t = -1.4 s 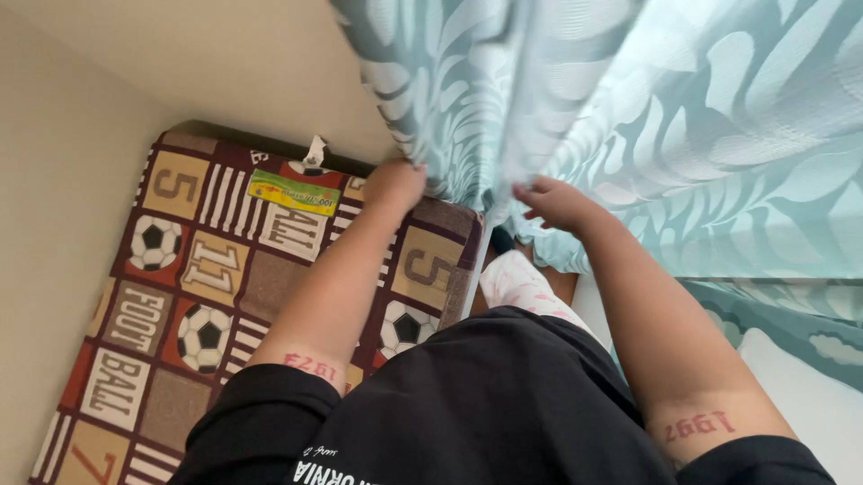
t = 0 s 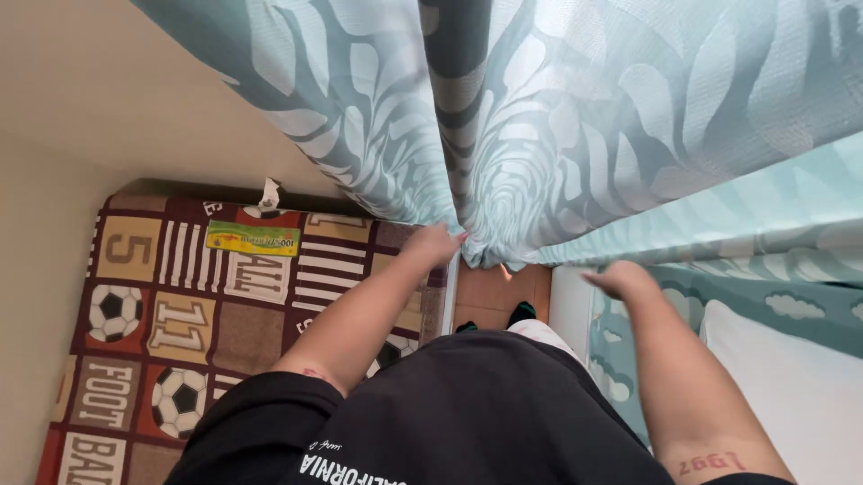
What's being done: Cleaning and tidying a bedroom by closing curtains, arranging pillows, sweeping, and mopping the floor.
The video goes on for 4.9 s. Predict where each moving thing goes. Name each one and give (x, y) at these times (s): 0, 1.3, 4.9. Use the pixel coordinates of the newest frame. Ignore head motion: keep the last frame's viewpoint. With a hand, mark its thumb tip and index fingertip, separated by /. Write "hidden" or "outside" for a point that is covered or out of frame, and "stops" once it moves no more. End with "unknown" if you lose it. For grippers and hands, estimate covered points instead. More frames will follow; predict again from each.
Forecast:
teal leaf-patterned curtain: (499, 135) (451, 160) (282, 125)
white pillow: (796, 397) (796, 397) outside
left hand: (466, 232)/(443, 217) (439, 315)/(420, 319) (69, 342)/(75, 368)
right hand: (580, 278)/(611, 280) (603, 296)/(612, 300) (16, 199)/(12, 161)

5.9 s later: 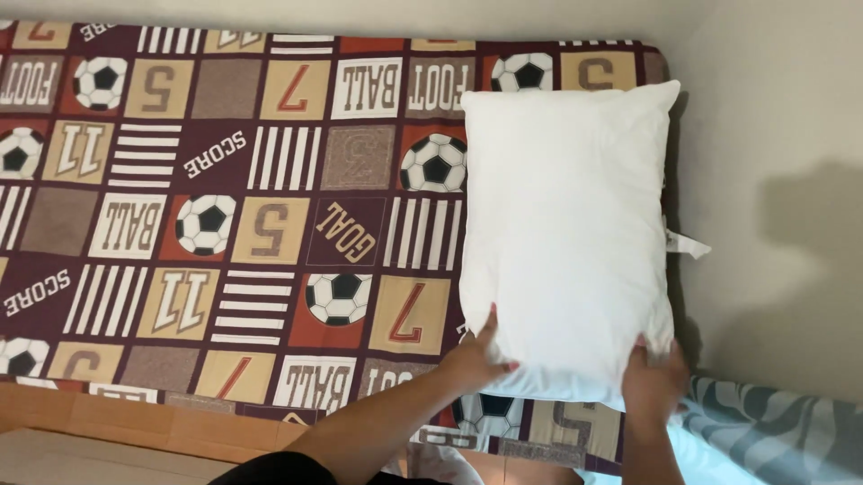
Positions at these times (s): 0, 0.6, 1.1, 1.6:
white pillow: (569, 240) (529, 246) (374, 231) (374, 231)
left hand: (521, 361)/(481, 297) (376, 454)/(388, 414) (297, 409)/(282, 375) (287, 355)/(272, 328)
right hand: (629, 333)/(655, 339) (501, 294)/(527, 254) (396, 237)/(407, 205) (321, 383)/(322, 382)

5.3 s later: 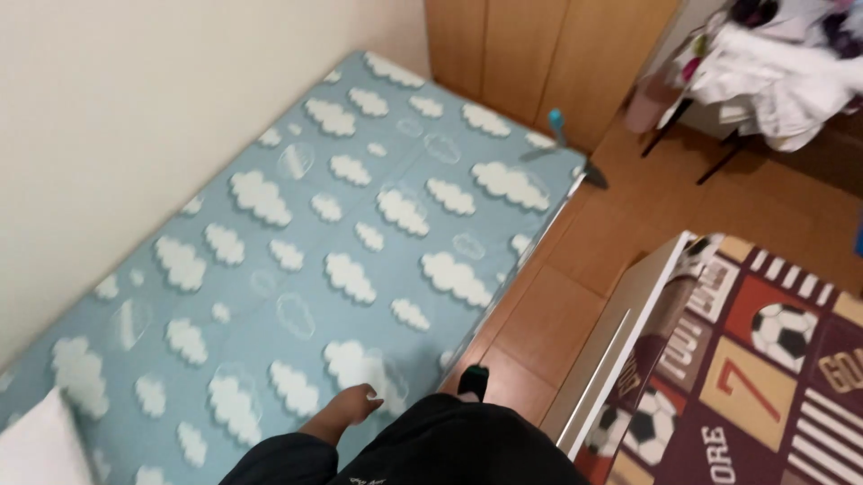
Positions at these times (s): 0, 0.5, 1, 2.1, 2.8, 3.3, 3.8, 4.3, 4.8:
teal and grey broom: (572, 151) (572, 151) (591, 62) (544, 5) (571, 54) (634, 101) (698, 149) (699, 41) (713, 70)
left hand: (382, 400)/(373, 394) (461, 227)/(453, 218) (570, 90)/(563, 65) (629, 16)/outside (602, 77)/(586, 67) (597, 74)/(592, 68) (628, 89)/(620, 88) (692, 91)/(686, 90) (718, 111)/(709, 112)

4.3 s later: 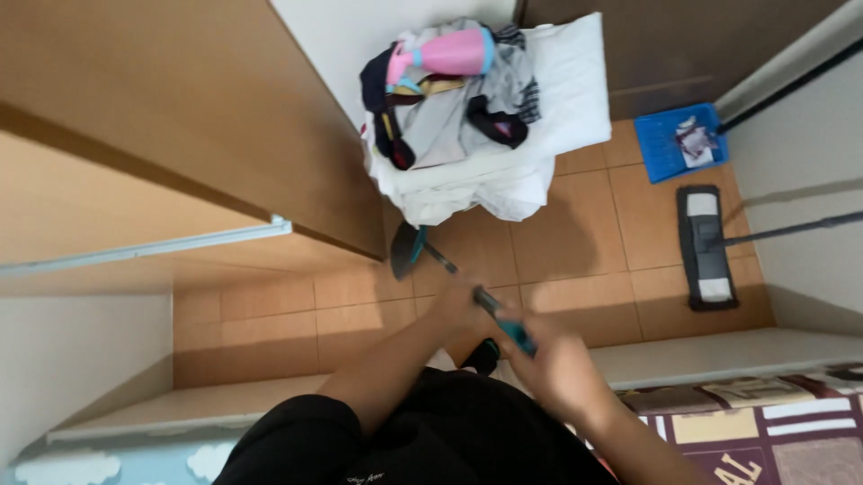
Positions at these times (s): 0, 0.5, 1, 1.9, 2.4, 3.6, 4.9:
teal and grey broom: (456, 272) (504, 304) (479, 349) (517, 381) (463, 435) (478, 384) (461, 344)
left hand: (496, 312)/(486, 302) (551, 340)/(539, 332) (521, 396)/(518, 381) (550, 422)/(536, 409) outside/(502, 472) outside (422, 390)/(455, 378)
right hand: (511, 350)/(497, 316) (557, 349)/(557, 345) (554, 441)/(547, 415) outside/(535, 473) outside outside (407, 369)/(432, 368)

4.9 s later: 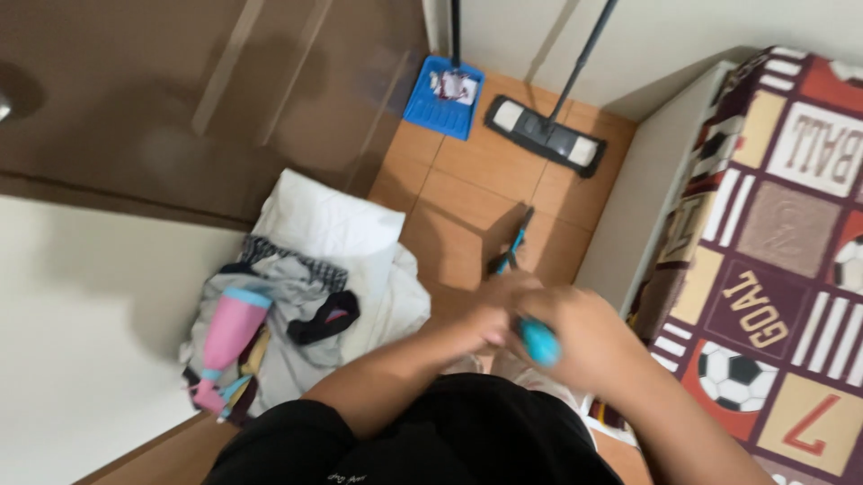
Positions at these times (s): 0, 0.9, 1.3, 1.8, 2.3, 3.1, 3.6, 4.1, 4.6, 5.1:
teal and grey broom: (515, 276) (588, 145) (534, 105) (520, 36) outside outside outside outside outside outside
left hand: (532, 338)/(542, 302) (587, 209)/(571, 199) (590, 200)/(571, 197) (553, 132)/(548, 128) (580, 21)/(566, 22) (498, 12)/(498, 9) (488, 18)/(493, 19) outside outside outside
right hand: (502, 345)/(517, 322) (606, 210)/(608, 198) (620, 197)/(628, 183) (612, 92)/(607, 99) outside outside outside outside outside outside

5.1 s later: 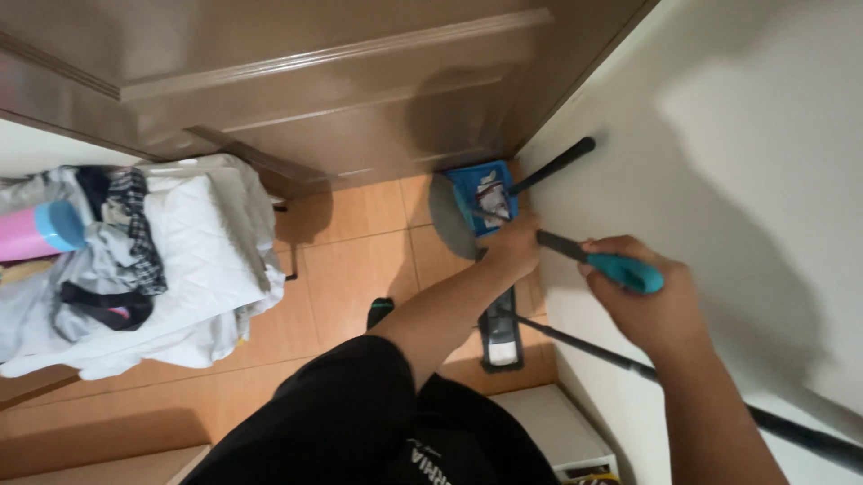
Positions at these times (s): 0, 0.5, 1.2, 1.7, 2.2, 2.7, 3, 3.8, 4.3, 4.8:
teal and grey broom: (512, 226) (574, 136) outside stops
grey flat mop: (627, 364) (627, 364) (627, 364) (627, 364) (627, 364) (802, 374) (737, 452) outside (546, 482) (662, 445)
left hand: (539, 238)/(539, 237) (589, 231)/(577, 161) (475, 378)/(462, 371) (546, 400)/(552, 379) (859, 464)/outside outside outside outside outside outside
right hand: (578, 270)/(587, 251) (671, 111)/(680, 98) (659, 251)/(698, 225) outside unknown

